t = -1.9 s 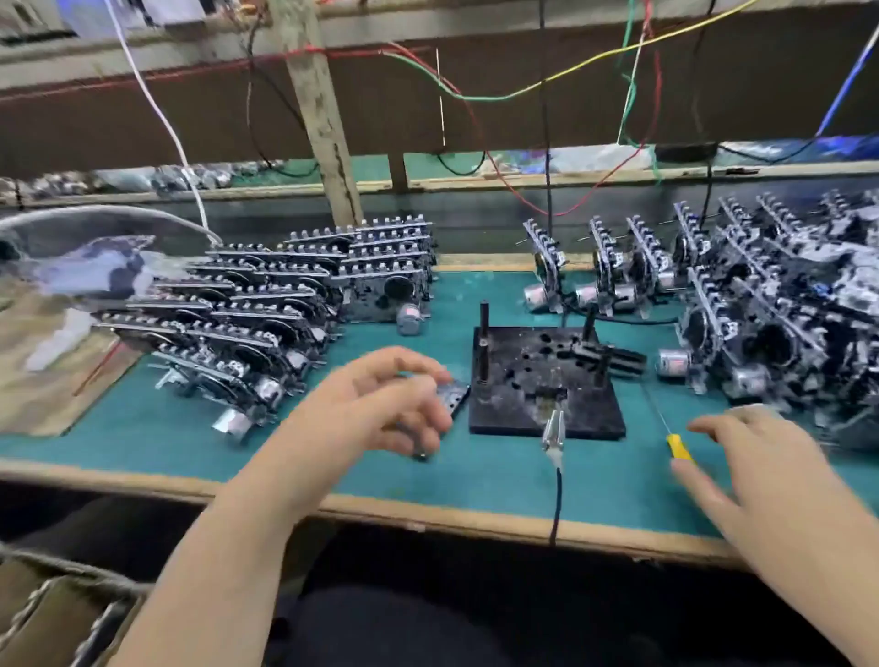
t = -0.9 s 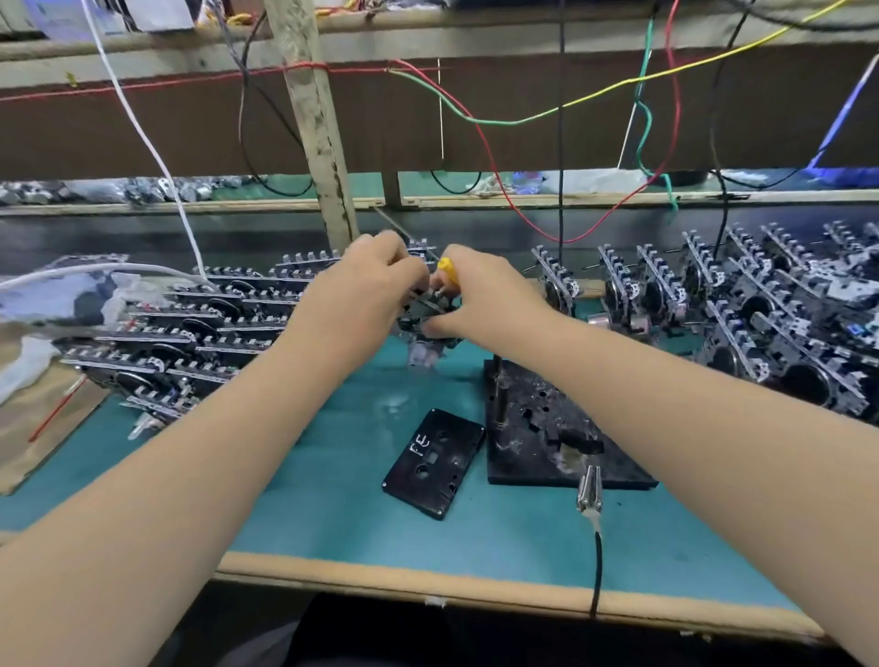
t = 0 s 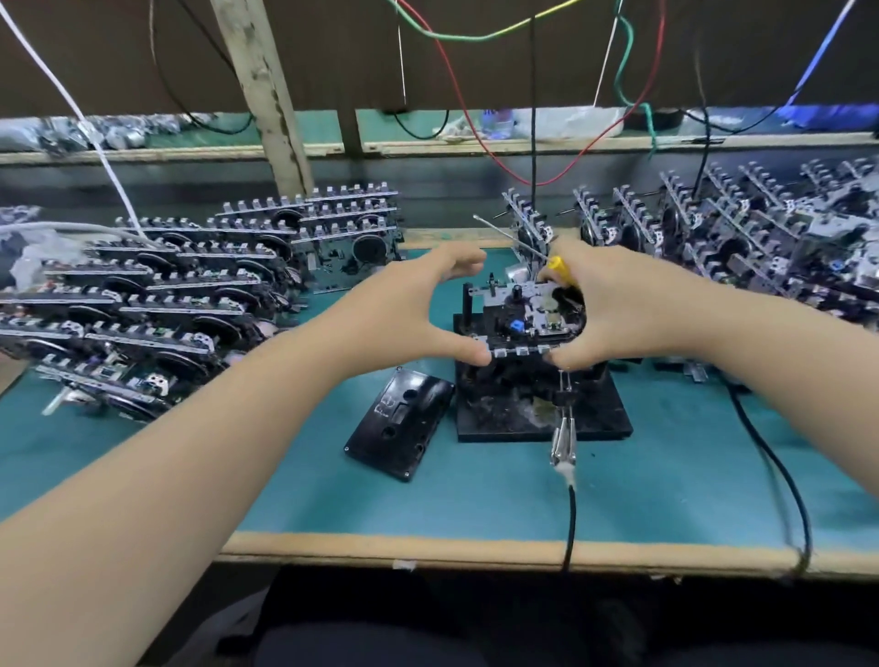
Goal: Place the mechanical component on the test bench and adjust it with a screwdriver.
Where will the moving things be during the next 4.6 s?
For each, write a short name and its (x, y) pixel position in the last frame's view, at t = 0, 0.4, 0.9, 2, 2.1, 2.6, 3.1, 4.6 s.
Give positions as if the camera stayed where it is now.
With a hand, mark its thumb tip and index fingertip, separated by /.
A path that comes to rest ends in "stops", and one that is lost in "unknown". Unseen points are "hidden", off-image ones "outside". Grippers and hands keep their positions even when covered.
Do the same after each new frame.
yellow-handled screwdriver: (555, 267) (548, 265) (600, 249) (660, 234) (655, 255) (649, 265) (659, 291) (682, 278)
black cassette tape marked FE: (400, 422) (400, 422) (400, 422) (575, 297) (589, 296) (588, 296) (578, 305) (575, 256)
metal cassette deck mechanism: (522, 319) (524, 314) (541, 314) (549, 326) (549, 326) (549, 326) (549, 327) (555, 334)
metal probe clamp with black cable: (563, 444) (563, 444) (563, 444) (563, 444) (563, 444) (563, 444) (560, 405) (557, 381)
left hand: (493, 360)/(487, 256) (486, 347)/(491, 234) (487, 349)/(480, 260) (516, 298)/(545, 267) (533, 312)/(549, 273) (519, 338)/(552, 276) (556, 390)/(542, 306) (577, 383)/(551, 304)
right hand: (545, 365)/(560, 290) (534, 367)/(557, 286) (602, 366)/(588, 272) (625, 283)/(645, 256) (610, 279)/(642, 271) (606, 273)/(635, 289) (633, 344)/(644, 304) (664, 287)/(640, 301)

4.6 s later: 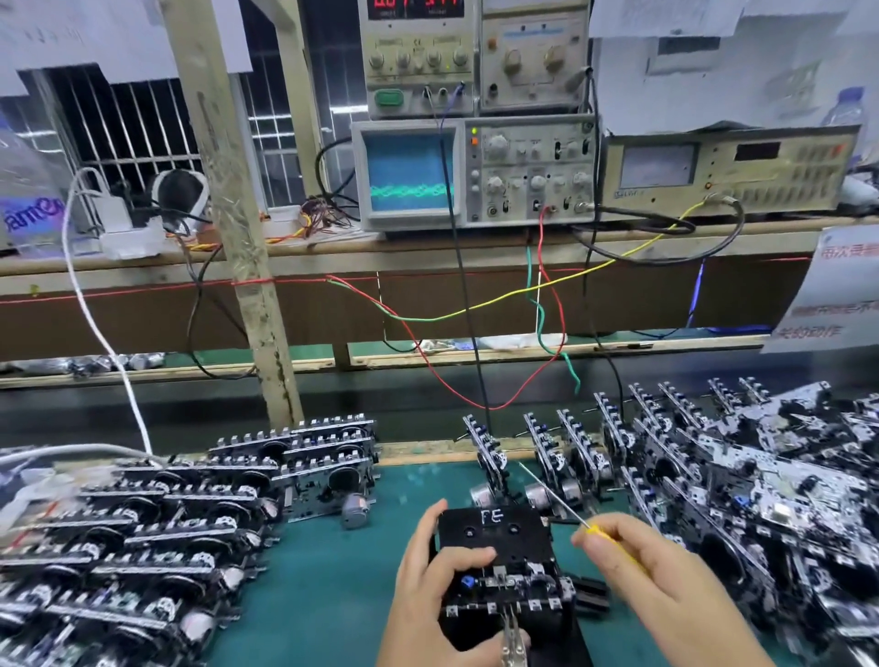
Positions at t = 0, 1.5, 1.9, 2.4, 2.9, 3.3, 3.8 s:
yellow-handled screwdriver: (599, 534) (516, 490) (513, 492) (518, 484) stops
left hand: (534, 641)/(500, 550) (512, 629)/(496, 562) stops
right hand: (585, 543)/(570, 554) (500, 501)/(509, 485) (498, 509)/(505, 492) (503, 499)/(511, 482) (502, 501)/(507, 481) stops

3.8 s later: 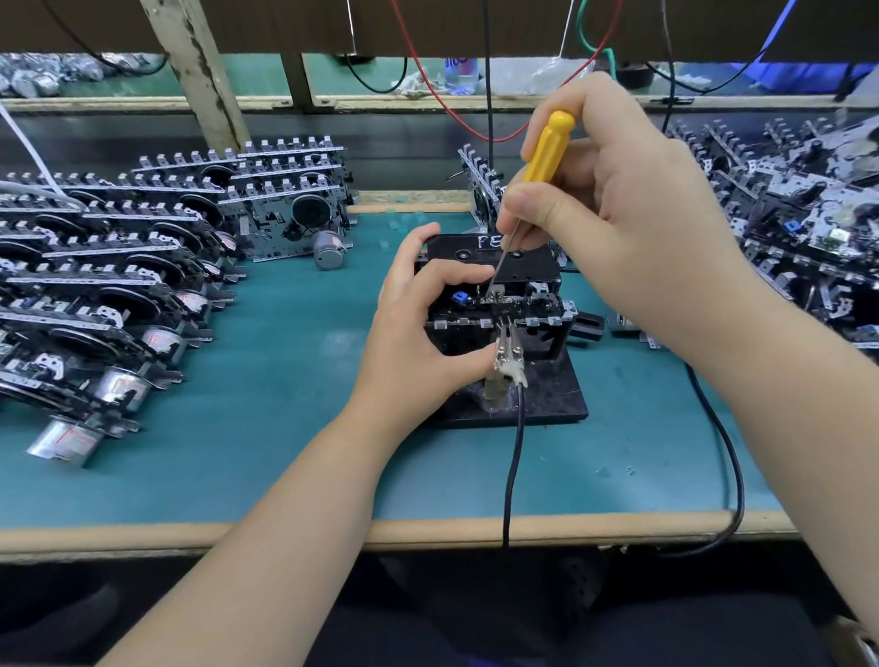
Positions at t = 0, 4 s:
yellow-handled screwdriver: (544, 158) (503, 153)
left hand: (499, 350)/(494, 279) (515, 335)/(503, 269)
right hand: (516, 186)/(530, 151) (467, 168)/(448, 135)

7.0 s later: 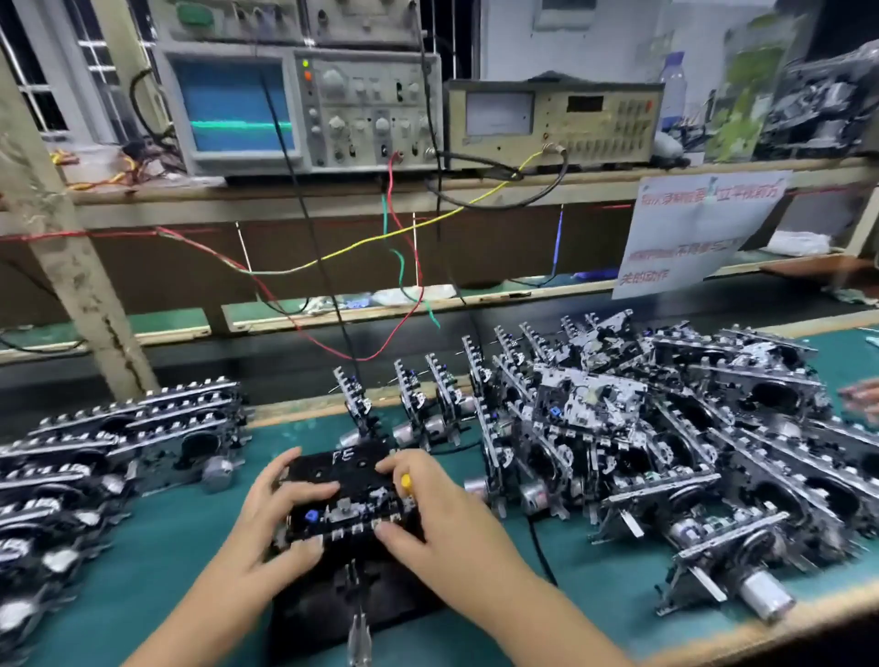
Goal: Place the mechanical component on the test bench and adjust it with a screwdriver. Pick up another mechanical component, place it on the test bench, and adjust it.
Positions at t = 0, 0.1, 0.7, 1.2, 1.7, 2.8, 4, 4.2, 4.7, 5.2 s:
yellow-handled screwdriver: (407, 483) (415, 472) (425, 485) (425, 472) (432, 496) (611, 457) (601, 544) (425, 515) (183, 421) (276, 427)
black cassette tape marked FE: (343, 474) (345, 478) (346, 477) (341, 479) (312, 434) (191, 594) stops
metal cassette deck mechanism: (349, 516) (355, 518) (342, 521) (343, 522) (339, 513) (501, 487) (549, 529) stops
metal cassette deck mechanism: (176, 454) (176, 454) (176, 454) (176, 454) (176, 454) (176, 454) (176, 454) (176, 454) (172, 454) (261, 452)
left hand: (349, 538)/(363, 496) (338, 519)/(344, 506) (356, 497)/(346, 459) (343, 487)/(348, 463) (300, 432)/(302, 425) (459, 481)/(466, 437) (345, 538)/(364, 499) (147, 487)/(162, 458) (125, 469)/(155, 430) (192, 432)/(234, 444)
right hand: (372, 525)/(390, 492) (372, 526)/(388, 464) (371, 537)/(402, 491) (371, 523)/(411, 490) (387, 538)/(419, 515) (529, 498)/(589, 475) (527, 570)/(546, 540) (365, 550)/(400, 530) (211, 436)/(192, 420) (237, 501)/(276, 438)

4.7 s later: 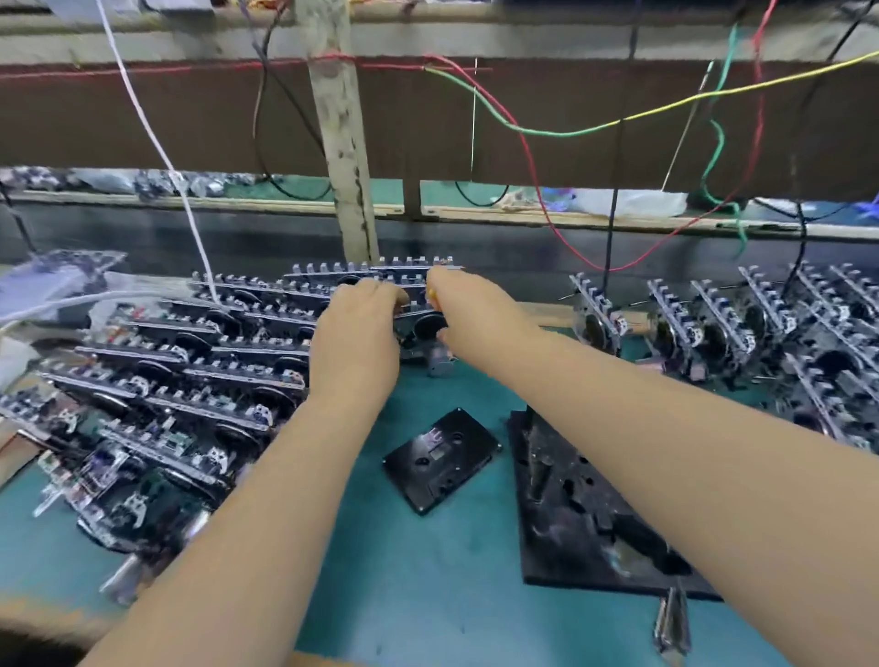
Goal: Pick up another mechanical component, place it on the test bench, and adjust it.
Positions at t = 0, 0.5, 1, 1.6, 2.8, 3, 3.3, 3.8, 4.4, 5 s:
yellow-handled screwdriver: (430, 294) (615, 330) (672, 397) (722, 390) (774, 369) (755, 408) (763, 420) (761, 416) (767, 410) (777, 438)
black cassette tape marked FE: (441, 459) (441, 459) (441, 459) (441, 459) (621, 397) (643, 410) (640, 409) (630, 406) stops
metal cassette deck mechanism: (412, 326) (595, 356) (618, 438) (627, 438) (632, 453) stops
left hand: (374, 329)/(400, 298) (543, 312)/(570, 339) (572, 482)/(563, 340) (553, 476)/(546, 368) (579, 422)/(616, 405) (619, 440)/(635, 414) (617, 490)/(632, 413) (579, 411)/(613, 388) (625, 481)/(622, 357) (605, 483)/(614, 415)
right hand: (451, 318)/(441, 296) (568, 408)/(587, 342) (647, 504)/(675, 426) (704, 516)/(693, 411) (731, 454)/(761, 392) (699, 435)/(750, 429) (713, 428)/(752, 438) (709, 433)/(753, 436) (703, 411)/(760, 434) (709, 439)/(762, 457)

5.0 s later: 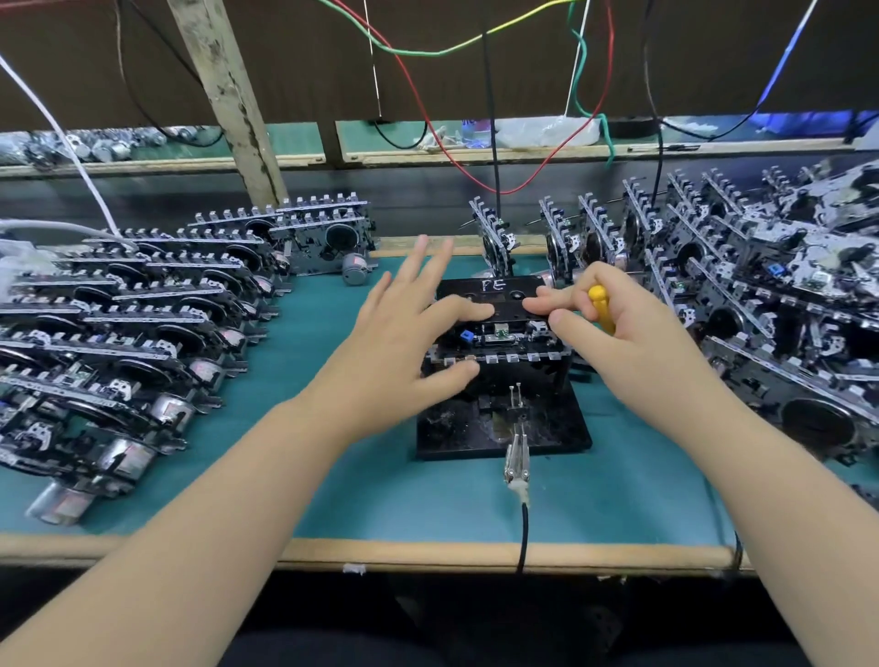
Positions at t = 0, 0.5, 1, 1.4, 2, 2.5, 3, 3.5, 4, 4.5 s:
yellow-handled screwdriver: (602, 307) (604, 317) (598, 333) (629, 342) (569, 226) (542, 225) (515, 225) (523, 212) (521, 218) (534, 232)
metal probe clamp with black cable: (518, 461) (513, 385) (509, 369) (510, 390) (513, 387) (513, 389) (513, 388) (513, 387) (509, 370) (510, 370)
left hand: (477, 368)/(487, 312) (516, 388)/(496, 313) (508, 382)/(486, 305) (525, 392)/(507, 314) (510, 392)/(500, 327) (514, 391)/(500, 324) (514, 390)/(496, 324) (515, 389)/(499, 323) (519, 360)/(505, 321) (526, 368)/(500, 311)
right hand: (556, 317)/(590, 323) (562, 328)/(598, 329) (542, 349)/(565, 351) (590, 361)/(611, 341) (540, 249)/(555, 221) (520, 243)/(529, 222) (483, 253)/(494, 191) (497, 233)/(496, 188) (495, 252)/(483, 173) (509, 277)/(504, 224)

